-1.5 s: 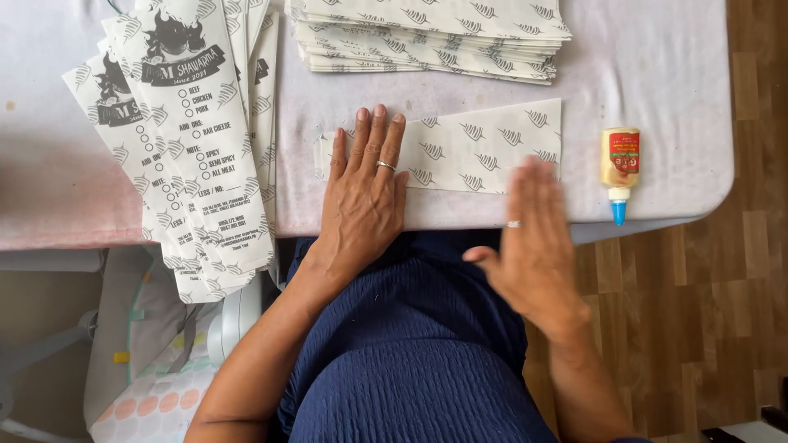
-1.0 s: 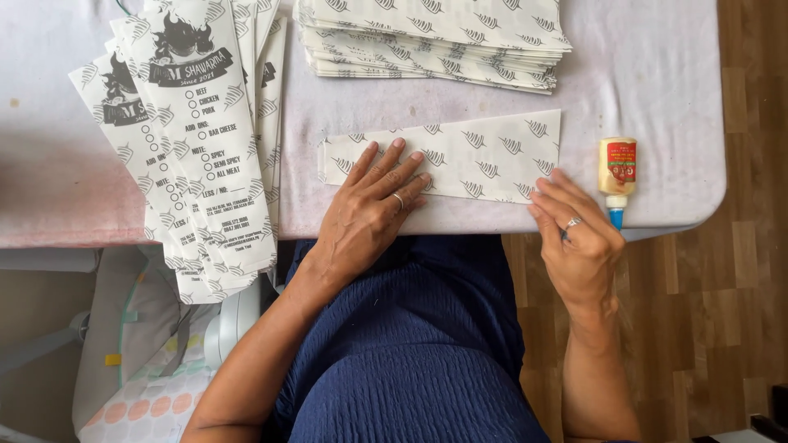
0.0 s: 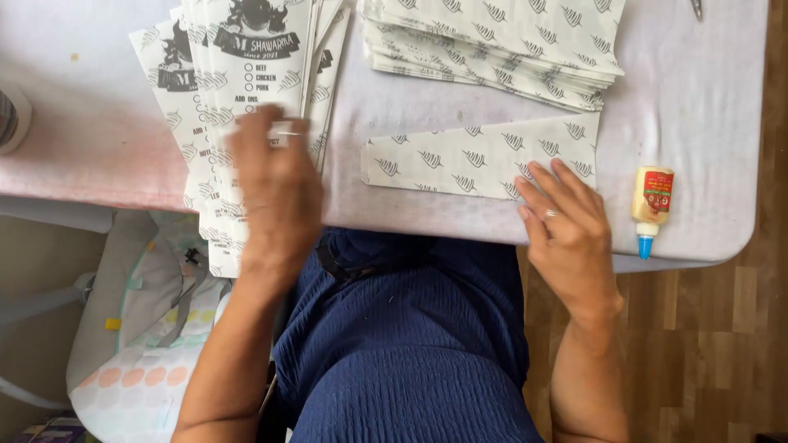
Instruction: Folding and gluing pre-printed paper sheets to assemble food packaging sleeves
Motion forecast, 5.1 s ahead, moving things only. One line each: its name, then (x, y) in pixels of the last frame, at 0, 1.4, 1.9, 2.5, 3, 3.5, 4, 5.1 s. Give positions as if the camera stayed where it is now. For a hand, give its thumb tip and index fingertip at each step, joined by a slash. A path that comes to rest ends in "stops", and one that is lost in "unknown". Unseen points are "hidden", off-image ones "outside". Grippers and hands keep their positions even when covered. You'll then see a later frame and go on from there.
small glue bottle with blue nozzle: (653, 203) (583, 198) (595, 200) (629, 209) (445, 182) (658, 192) (656, 200) (656, 200)
left hand: (283, 147)/(302, 119) (423, 156)/(419, 157) (424, 147)/(410, 145) (423, 146)/(410, 145) (422, 133)/(411, 135) (424, 182)/(421, 177) (418, 187)/(428, 185) (426, 198)/(430, 185)
right hand: (526, 202)/(518, 181) (580, 199)/(606, 191) (588, 197)/(613, 199) (625, 204)/(651, 216) (434, 186)/(456, 174) (674, 179)/(699, 174) (563, 199)/(560, 202) (515, 199)/(544, 123)

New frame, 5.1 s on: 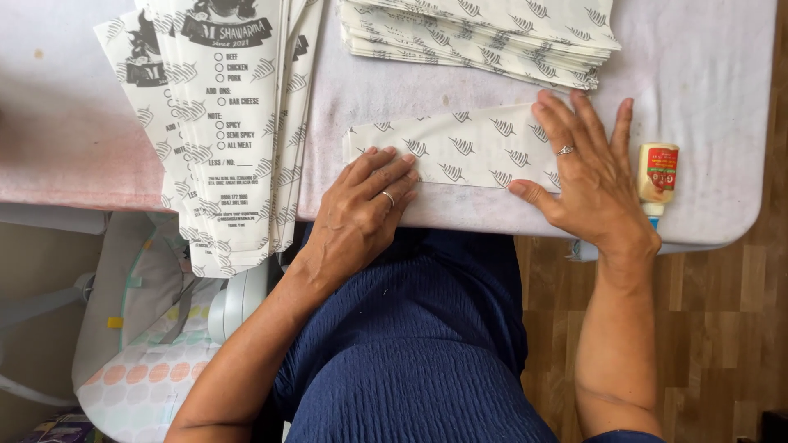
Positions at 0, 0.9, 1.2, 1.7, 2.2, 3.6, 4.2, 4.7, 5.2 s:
small glue bottle with blue nozzle: (658, 180) (658, 180) (658, 180) (658, 180) hidden (691, 190) (641, 194) (615, 195) (414, 174)
printed white paper sleeve: (474, 150) (473, 149) (480, 150) (480, 150) (447, 211) (239, 122) stops
printed white paper sleeve: (483, 15) (483, 15) (483, 15) (483, 15) (483, 15) (480, 151) (476, 147) (472, 148) (476, 142)
left hand: (413, 188)/(417, 175) (357, 168)/(355, 114) (441, 168)/(441, 115) (451, 180)/(444, 115) (416, 230)/(470, 200) (409, 145)/(397, 152) (408, 139)/(397, 139) (401, 133)/(394, 137) (400, 126)/(390, 135)
right hand: (508, 187)/(538, 104) (508, 197)/(572, 90) (457, 219)/(495, 115) (465, 269)/(513, 171) (619, 127)/(631, 88) (690, 193)/(718, 191) (636, 190)/(661, 190) (609, 193)/(635, 196) (410, 178)/(427, 164)

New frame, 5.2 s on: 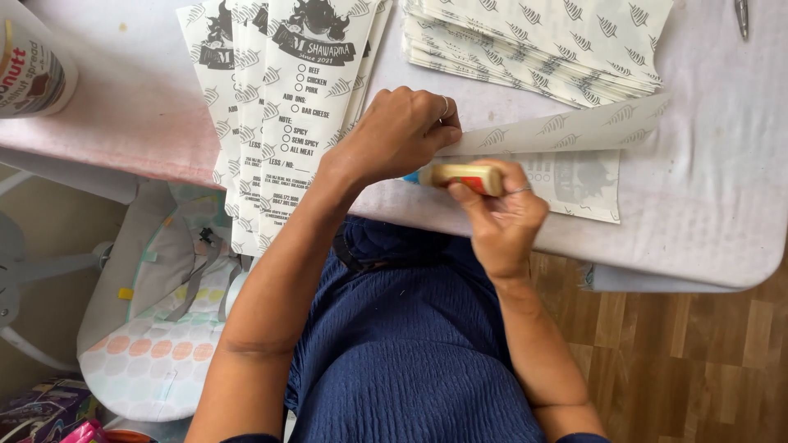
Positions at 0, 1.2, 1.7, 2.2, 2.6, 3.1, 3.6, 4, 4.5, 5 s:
small glue bottle with blue nozzle: (462, 177) (696, 215) (696, 215) (696, 215) (696, 215) (696, 215) (696, 215) (696, 215) (696, 215) (682, 203)
printed white paper sleeve: (517, 156) (514, 164) (511, 166) (508, 166) (508, 166) (508, 166) (508, 166) (499, 206) (297, 97) (298, 74)
printed white paper sleeve: (542, 27) (542, 27) (542, 27) (542, 27) (542, 27) (542, 27) (542, 27) (542, 27) (552, 17) (520, 164)
left hand: (451, 131)/(440, 139) (456, 183)/(461, 185) (449, 201)/(468, 189) (454, 202)/(460, 180) (509, 197)/(496, 130) (487, 258)/(487, 155) (473, 251)/(480, 157) (439, 226)/(461, 201) (260, 133)/(233, 94) (447, 182)/(460, 153)
right hand: (456, 181)/(474, 170) (595, 208)/(591, 207) (576, 203)/(581, 195) (539, 195)/(585, 119) (536, 200)/(586, 119) (498, 218)/(537, 125) (505, 265)/(568, 190) (636, 201)/(650, 165) (592, 85)/(579, 54) (682, 190)/(683, 183)

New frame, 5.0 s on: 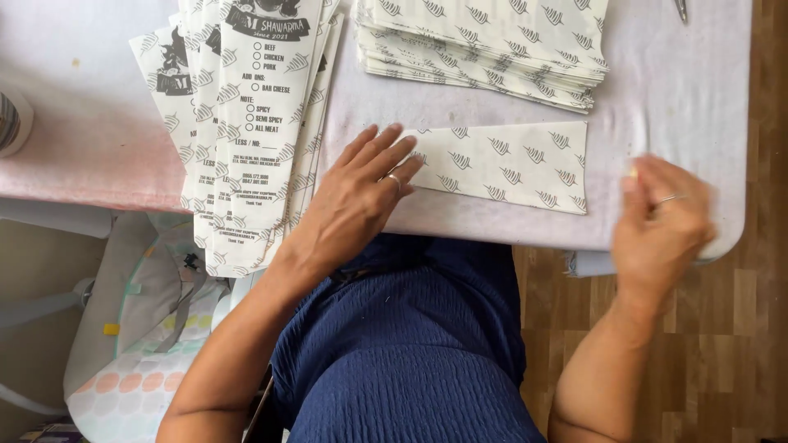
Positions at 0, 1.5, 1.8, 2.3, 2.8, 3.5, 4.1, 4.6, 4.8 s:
small glue bottle with blue nozzle: (635, 185) (665, 224) (634, 216) (454, 182) (620, 176) (653, 193) stops
left hand: (412, 186)/(422, 157) (411, 141)/(403, 143) (410, 139)/(402, 143) (405, 131)/(402, 136) (412, 179)/(404, 168) (415, 186)/(418, 186) (412, 205)/(408, 197) (416, 189)/(413, 177) (454, 168)/(477, 130)
right hand: (635, 172)/(636, 165) (669, 216)/(690, 230) (636, 208)/(661, 215) (450, 181)/(474, 171) (643, 164)/(672, 149) (551, 201)/(546, 202) (532, 214)/(531, 193) (525, 200)/(556, 120) (523, 201)/(554, 121)

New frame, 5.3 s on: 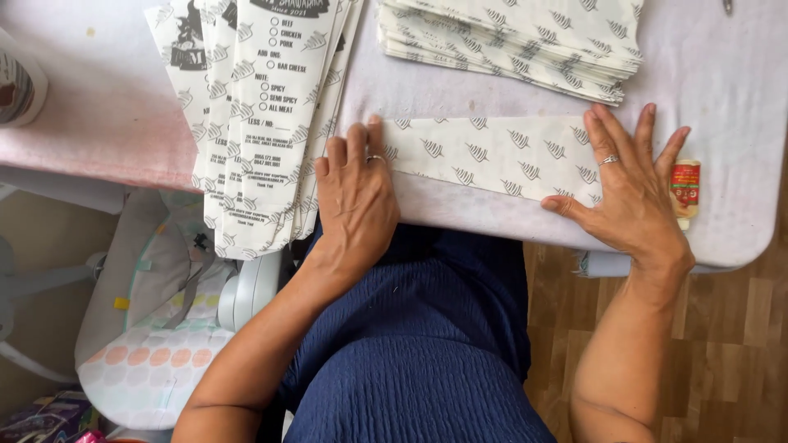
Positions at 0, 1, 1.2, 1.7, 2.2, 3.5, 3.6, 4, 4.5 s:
small glue bottle with blue nozzle: (685, 194) (685, 194) (685, 194) (685, 194) (685, 194) (688, 223) (674, 218) (579, 199) (419, 169)
printed white paper sleeve: (495, 156) (495, 156) (519, 190) (287, 83) (265, 95) stops
printed white paper sleeve: (515, 17) (515, 17) (515, 17) (517, 1) (491, 155) (499, 151) (501, 151) (499, 148) (493, 143)
left hand: (374, 174)/(372, 121) (441, 181)/(480, 132) (471, 247)/(493, 184) (238, 112)/(234, 93) (403, 161)/(406, 139) (427, 137)/(417, 137) (425, 136)/(414, 138) (422, 127)/(413, 135) (415, 124)/(414, 131)
right hand: (543, 203)/(592, 109) (523, 268)/(590, 199) (600, 222)/(649, 184) (546, 75)/(557, 21) (562, 196)/(570, 176) (688, 216)/(706, 242) (674, 214)/(697, 229) (577, 202)/(601, 203) (414, 174)/(435, 167)

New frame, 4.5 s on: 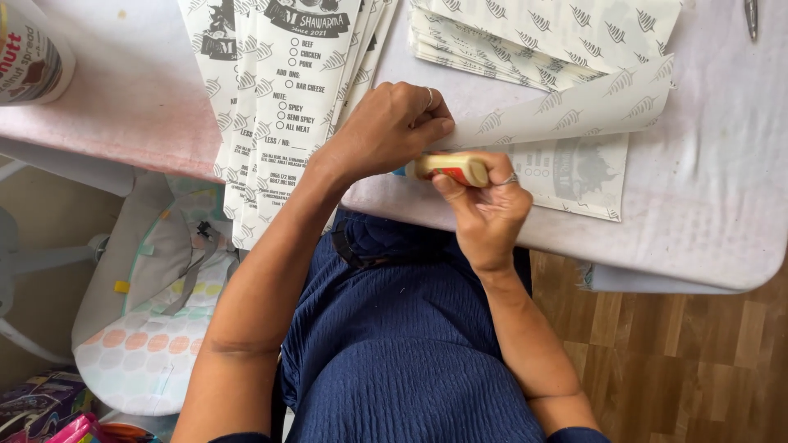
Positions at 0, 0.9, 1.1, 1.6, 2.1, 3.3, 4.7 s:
small glue bottle with blue nozzle: (447, 169) (707, 215) (707, 215) (707, 215) (707, 215) (707, 215) (712, 254)
printed white paper sleeve: (552, 27) (552, 27) (552, 27) (552, 27) (552, 27) (529, 174) (537, 169)
left hand: (444, 124)/(441, 131) (439, 187)/(463, 184) (448, 200)/(466, 185) (416, 212)/(442, 176) (506, 234)/(464, 131) (260, 92)/(263, 60) (468, 150)/(460, 150)
right hand: (440, 173)/(461, 168) (576, 218)/(577, 207) (594, 203)/(595, 203) (575, 178)/(625, 123) (568, 184)/(626, 122) (548, 221)/(555, 190) (706, 247)/(734, 265)

